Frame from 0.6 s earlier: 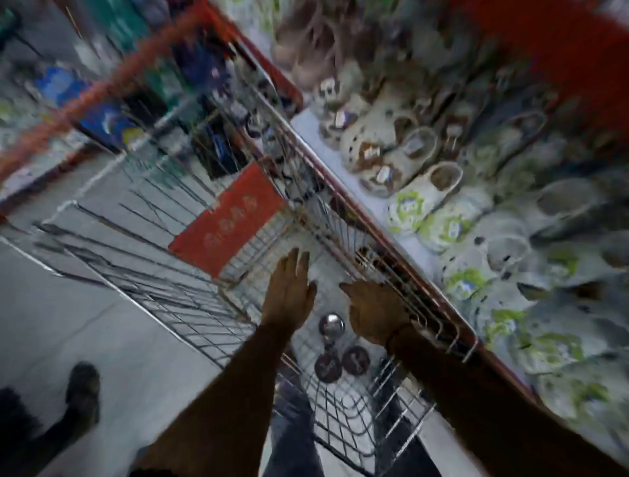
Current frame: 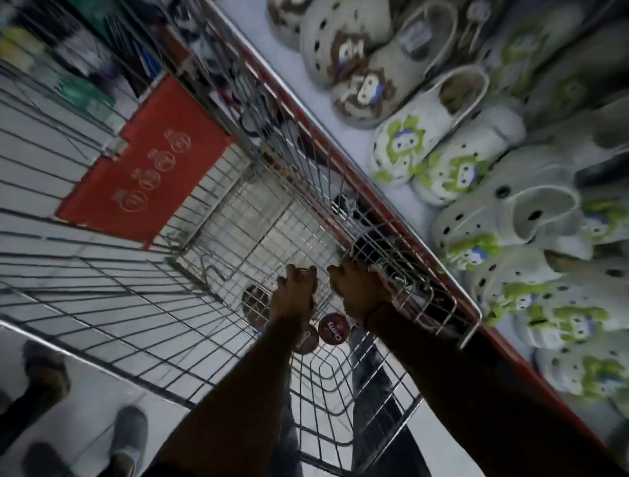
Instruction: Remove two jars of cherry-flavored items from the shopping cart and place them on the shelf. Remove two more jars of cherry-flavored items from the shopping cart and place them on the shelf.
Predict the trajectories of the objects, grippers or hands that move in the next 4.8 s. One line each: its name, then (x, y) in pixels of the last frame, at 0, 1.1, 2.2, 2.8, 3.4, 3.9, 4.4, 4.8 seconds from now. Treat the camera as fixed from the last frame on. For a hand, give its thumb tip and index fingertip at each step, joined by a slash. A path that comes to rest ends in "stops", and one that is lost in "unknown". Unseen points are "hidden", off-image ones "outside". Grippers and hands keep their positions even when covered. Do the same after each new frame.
round Cherry polish tin: (307, 339) (307, 339) (307, 339) (307, 339) (296, 299) (249, 112) hidden hidden
round Cherry polish tin: (334, 328) (334, 328) (334, 328) (334, 328) (330, 311) (450, 100) hidden hidden

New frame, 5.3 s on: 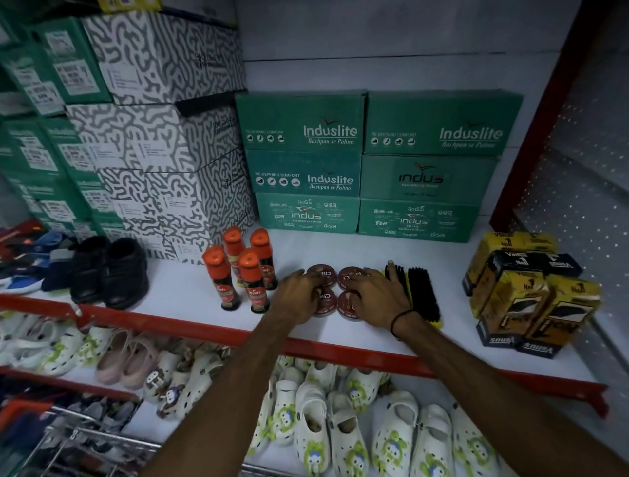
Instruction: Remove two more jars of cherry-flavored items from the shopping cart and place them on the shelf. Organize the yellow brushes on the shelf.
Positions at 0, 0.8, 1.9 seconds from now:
yellow brush with black bristles: (397, 280) hidden (398, 294)
left hand: (312, 291)/(327, 274) (327, 284)/(337, 268) (394, 297)/(397, 279)
right hand: (350, 295)/(343, 282) (367, 278)/(366, 260) (417, 288)/(413, 266)

